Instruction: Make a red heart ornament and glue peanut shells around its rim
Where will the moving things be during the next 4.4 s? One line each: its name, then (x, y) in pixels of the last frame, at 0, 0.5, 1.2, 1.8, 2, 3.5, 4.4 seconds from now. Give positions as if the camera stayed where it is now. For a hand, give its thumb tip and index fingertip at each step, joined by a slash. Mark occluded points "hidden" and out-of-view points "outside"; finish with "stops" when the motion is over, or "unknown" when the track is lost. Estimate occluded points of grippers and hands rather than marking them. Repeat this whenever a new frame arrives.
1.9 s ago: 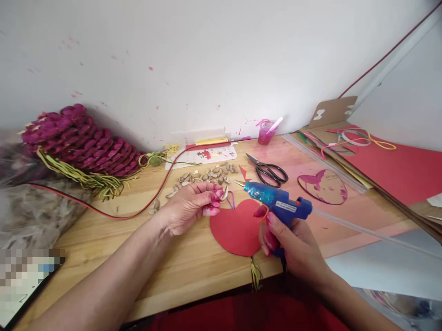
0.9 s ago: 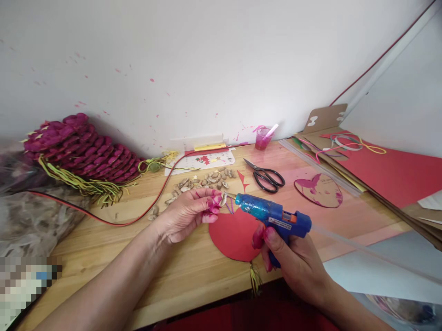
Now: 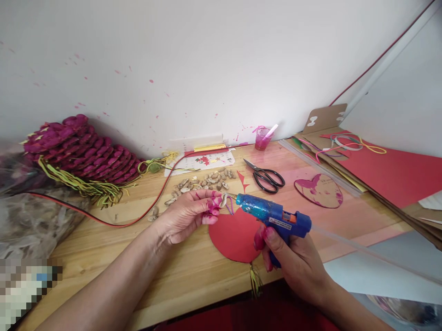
blue hot glue gun: (273, 213) (273, 214) (274, 221) (269, 225) (268, 225) (266, 200) (264, 200)
peanut shell: (224, 200) (224, 199) (222, 197) (223, 196) (223, 196) (227, 214) (230, 215)
left hand: (223, 202)/(220, 198) (223, 202)/(219, 197) (221, 200)/(218, 195) (221, 200)/(218, 194) (221, 200)/(218, 194) (222, 215)/(225, 217) (226, 217)/(228, 217)
right hand: (265, 227)/(261, 245) (263, 227)/(262, 245) (265, 237)/(265, 258) (260, 241)/(264, 264) (259, 241)/(265, 269) (257, 205)/(250, 216) (256, 208)/(251, 222)

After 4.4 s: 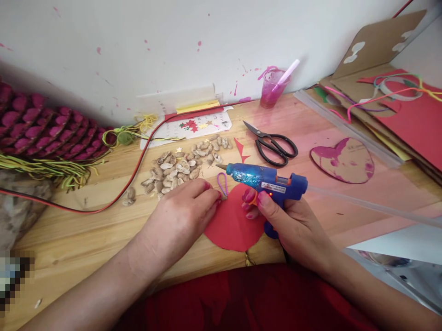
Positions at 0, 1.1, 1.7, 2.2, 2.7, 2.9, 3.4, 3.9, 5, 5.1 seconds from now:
peanut shell: (222, 197) (223, 197) (220, 197) hidden hidden hidden (214, 203) stops
left hand: (217, 200)/(220, 199) (214, 203)/(219, 204) (199, 202)/(217, 199) (204, 217)/(223, 205) (208, 220)/(221, 207) (209, 218)/(221, 204) (184, 184)/(203, 178) (181, 163)/(194, 157) (200, 210)/(206, 218) (201, 212)/(210, 219)
right hand: (257, 193)/(249, 209) (254, 193)/(246, 205) (254, 192)/(248, 207) (254, 193)/(247, 206) (253, 192)/(248, 203) (252, 191)/(247, 200) (256, 189)/(250, 199) (261, 183)/(251, 196) (257, 184)/(250, 199) (256, 183)/(249, 199)

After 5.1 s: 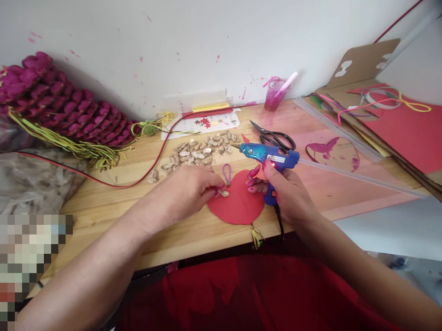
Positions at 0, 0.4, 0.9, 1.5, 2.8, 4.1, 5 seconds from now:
blue hot glue gun: (270, 155) (270, 155) (270, 156) (269, 155) (287, 179) (284, 179) (283, 180)
peanut shell: (224, 194) (225, 195) (222, 202) (226, 204) (219, 164) stops
left hand: (217, 186)/(223, 193) (222, 191)/(224, 199) (217, 193)/(219, 197) (222, 200)/(216, 206) (219, 165)/(216, 170) stops
right hand: (262, 159)/(255, 176) (262, 160)/(256, 177) (262, 160)/(255, 176) (261, 161)/(254, 175) (278, 197)/(268, 222) stops

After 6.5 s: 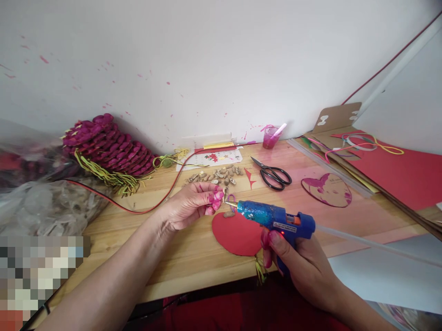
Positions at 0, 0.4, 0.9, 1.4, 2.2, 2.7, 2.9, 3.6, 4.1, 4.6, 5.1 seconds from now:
blue hot glue gun: (274, 218) (275, 218) (286, 197) (283, 194) (281, 195) (281, 197) (281, 197) (280, 195) (279, 195) (279, 195) (274, 187)
peanut shell: (224, 194) (225, 194) (228, 195) (241, 208) stops
left hand: (225, 195)/(222, 196) (225, 195)/(223, 195) (228, 197)/(224, 195) (235, 210)/(239, 213) (235, 209)/(236, 208) (236, 210)/(235, 209) (236, 210)/(236, 210) (232, 205)/(235, 208) (234, 206)/(235, 210) (235, 206)/(234, 211) (232, 224)/(234, 201)
right hand: (268, 231)/(267, 263) (269, 230)/(268, 260) (280, 204)/(271, 219) (281, 196)/(269, 200) (282, 199)/(270, 210) (279, 202)/(266, 204) (279, 201)/(265, 205) (278, 199)/(266, 202) (278, 199)/(265, 202) (277, 200)/(266, 202) (273, 188)/(263, 195)

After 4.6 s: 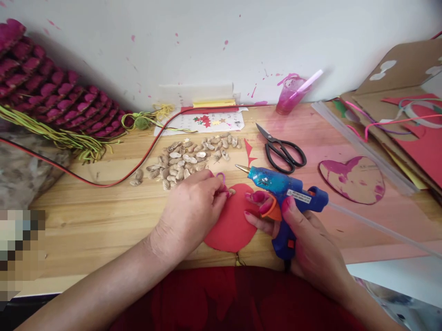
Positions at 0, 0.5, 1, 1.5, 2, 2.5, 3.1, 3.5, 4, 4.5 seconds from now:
blue hot glue gun: (287, 188) (282, 173) (294, 188) (299, 205) (277, 185) (279, 190) (276, 190) stops
red paper heart with loop and tassel: (229, 222) (228, 219) (227, 226) (215, 230) (218, 227) stops
peanut shell: (231, 191) (228, 192) (229, 197) (224, 201) stops
left hand: (222, 190)/(220, 196) (216, 212)/(220, 184) (212, 219)/(217, 189) (197, 239)/(219, 194) (217, 201)/(223, 201) (219, 203)/(224, 205) (220, 203)/(223, 212) (207, 218)/(227, 197) (205, 237)/(238, 211) (200, 236)/(235, 209)
right hand: (282, 195)/(264, 192) (280, 176)/(261, 181) (290, 192)/(267, 186) (296, 213)/(272, 211) (272, 188)/(254, 195) (276, 197)/(257, 201) (270, 199)/(257, 202) (272, 198)/(255, 198) (272, 196)/(257, 203) (271, 193)/(254, 200)

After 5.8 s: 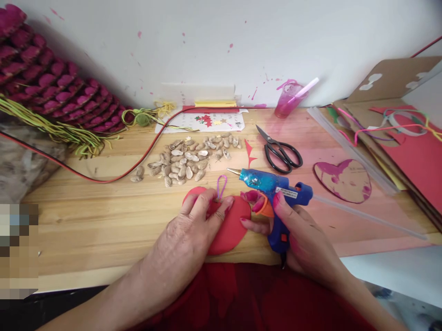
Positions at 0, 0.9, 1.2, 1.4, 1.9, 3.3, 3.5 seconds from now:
blue hot glue gun: (276, 185) (277, 186) (292, 188) (307, 196) (311, 200) (307, 200) (306, 199)
peanut shell: hidden hidden hidden hidden hidden (164, 198) (176, 186)
left hand: (204, 222)/(234, 200) (214, 220)/(231, 199) (218, 216)/(230, 198) (211, 218)/(231, 192) (142, 170)/(159, 163) (155, 198)/(167, 195) (170, 194)/(179, 189)
right hand: (275, 192)/(255, 194) (267, 195)/(257, 185) (284, 189)/(266, 189) (303, 200)/(280, 196) (312, 208)/(285, 214) (309, 212)/(284, 216) (308, 205)/(283, 216)

